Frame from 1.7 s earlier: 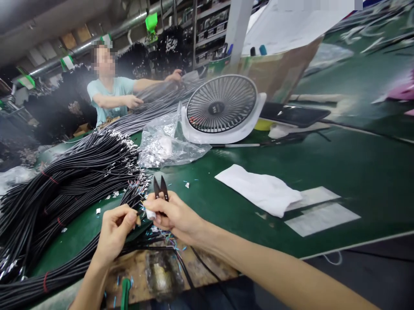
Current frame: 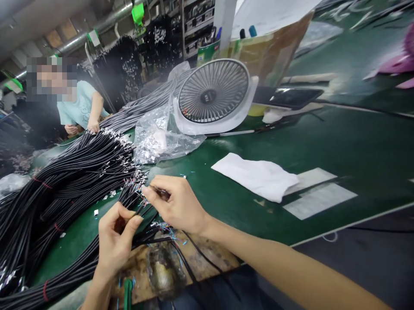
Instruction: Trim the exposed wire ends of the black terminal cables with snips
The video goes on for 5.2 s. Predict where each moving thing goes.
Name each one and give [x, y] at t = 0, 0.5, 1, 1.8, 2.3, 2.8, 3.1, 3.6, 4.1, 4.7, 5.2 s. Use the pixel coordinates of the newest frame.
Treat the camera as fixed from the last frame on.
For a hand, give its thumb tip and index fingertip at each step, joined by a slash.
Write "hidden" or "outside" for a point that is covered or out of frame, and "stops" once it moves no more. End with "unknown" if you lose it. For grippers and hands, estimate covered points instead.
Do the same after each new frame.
black thread snips: [159, 192] [158, 195] [158, 189] [157, 202] [151, 211] [165, 180] [153, 209] [158, 202] [156, 204] [160, 201] [161, 204]
left hand: [140, 215]/[134, 227] [139, 214]/[134, 224] [133, 211]/[132, 237] [143, 220]/[142, 220] [141, 213]/[141, 239] [137, 212]/[135, 233] [136, 207]/[141, 213] [137, 210]/[139, 216] [136, 210]/[140, 217] [137, 213]/[140, 221] [138, 214]/[143, 220]
right hand: [148, 184]/[163, 200] [139, 197]/[149, 203] [143, 197]/[151, 199] [140, 205]/[146, 207] [152, 202]/[148, 209] [163, 174]/[155, 172] [151, 200]/[141, 194] [147, 201]/[144, 207] [143, 208]/[140, 203] [146, 204]/[141, 205] [148, 208]/[145, 208]

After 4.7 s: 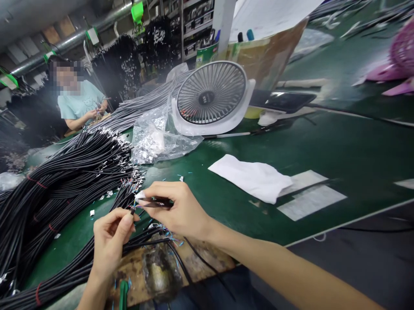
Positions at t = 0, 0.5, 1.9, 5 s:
black thread snips: [158, 201] [158, 205] [159, 220] hidden
black terminal cable: [117, 225] [120, 227] [120, 226] [143, 230]
left hand: [134, 214]/[137, 222] [135, 216]/[140, 221] [137, 215]/[139, 225] [149, 226]/[147, 223]

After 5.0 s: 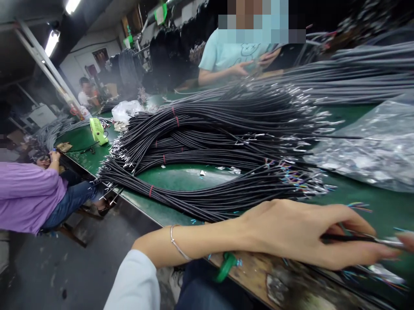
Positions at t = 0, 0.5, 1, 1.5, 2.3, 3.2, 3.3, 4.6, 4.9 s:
black terminal cable: [327, 238] [327, 236] [325, 226] [340, 236] [299, 205] [302, 207] [305, 204] [330, 221] [346, 229]
left hand: [360, 248]/[366, 244] [372, 250]/[371, 235] outside/[386, 253] outside/[389, 268] [344, 217]/[339, 218] [350, 215]/[348, 222] [355, 208]/[340, 216] outside/[318, 228] outside/[315, 231]

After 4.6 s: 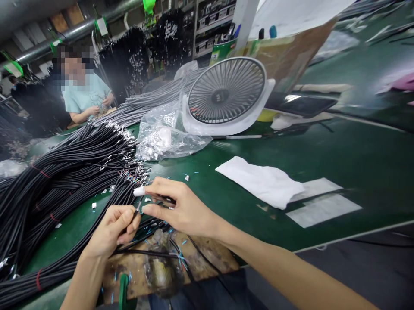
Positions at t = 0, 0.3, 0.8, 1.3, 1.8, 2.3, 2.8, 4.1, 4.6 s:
black thread snips: [162, 201] [163, 223] [162, 204] [169, 178] [157, 196] [161, 197] [162, 193] [165, 201] [166, 201]
black terminal cable: [124, 227] [125, 231] [126, 217] [123, 212] [124, 212] [124, 217] [125, 217] [118, 219] [119, 221]
left hand: [135, 206]/[131, 230] [139, 211]/[128, 234] [143, 206]/[136, 218] [140, 202]/[141, 202] [135, 202]/[140, 206] [137, 203]/[139, 219] [137, 206]/[140, 217] [129, 209]/[131, 206] [129, 209]/[132, 205]
right hand: [143, 205]/[136, 198] [149, 207]/[144, 213] [150, 203]/[152, 211] [159, 178]/[172, 191] [149, 196]/[143, 199] [150, 194]/[144, 197] [147, 193]/[147, 201] [142, 196]/[135, 198] [143, 197]/[137, 202]

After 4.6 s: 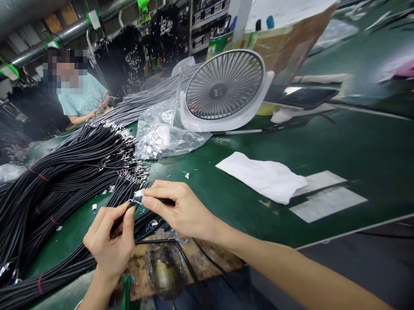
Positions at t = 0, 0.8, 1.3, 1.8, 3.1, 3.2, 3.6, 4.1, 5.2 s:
black thread snips: [165, 201] [165, 201] [166, 202] [166, 201] [160, 206] [161, 206] [158, 194] [165, 193] [163, 202]
left hand: [128, 211]/[131, 207] [130, 209]/[131, 206] [129, 210]/[131, 205] [130, 210]/[133, 205] [140, 213]/[140, 233] [139, 213]/[142, 231] [139, 216]/[140, 224] [138, 211]/[142, 226] [142, 215]/[141, 226]
right hand: [142, 198]/[136, 204] [142, 198]/[136, 202] [142, 199]/[137, 204] [142, 198]/[137, 203] [145, 208]/[151, 213] [146, 207]/[151, 215] [139, 207]/[152, 217] [140, 203]/[157, 211] [150, 195]/[170, 203]

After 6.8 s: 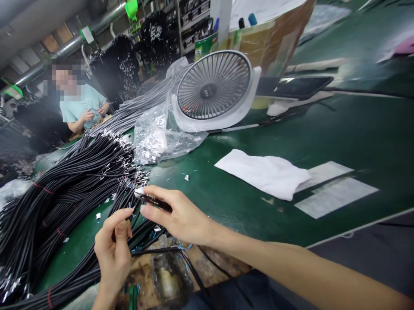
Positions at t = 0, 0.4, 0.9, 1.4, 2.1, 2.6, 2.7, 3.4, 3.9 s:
black thread snips: [155, 202] [162, 209] [164, 212] [165, 210] [165, 201] [161, 206] [148, 228] [160, 188] [160, 206]
left hand: [122, 221]/[131, 211] [124, 222]/[125, 211] [124, 222]/[130, 219] [130, 222]/[130, 221] [133, 222]/[137, 236] [143, 224]/[142, 235] [144, 223]/[142, 234] [139, 221]/[137, 233] [139, 223]/[139, 232]
right hand: [139, 206]/[133, 199] [139, 208]/[131, 209] [140, 211]/[133, 216] [143, 208]/[140, 216] [144, 202]/[146, 207] [145, 216]/[154, 224] [149, 214]/[156, 222] [149, 183]/[158, 198] [140, 208]/[151, 215]

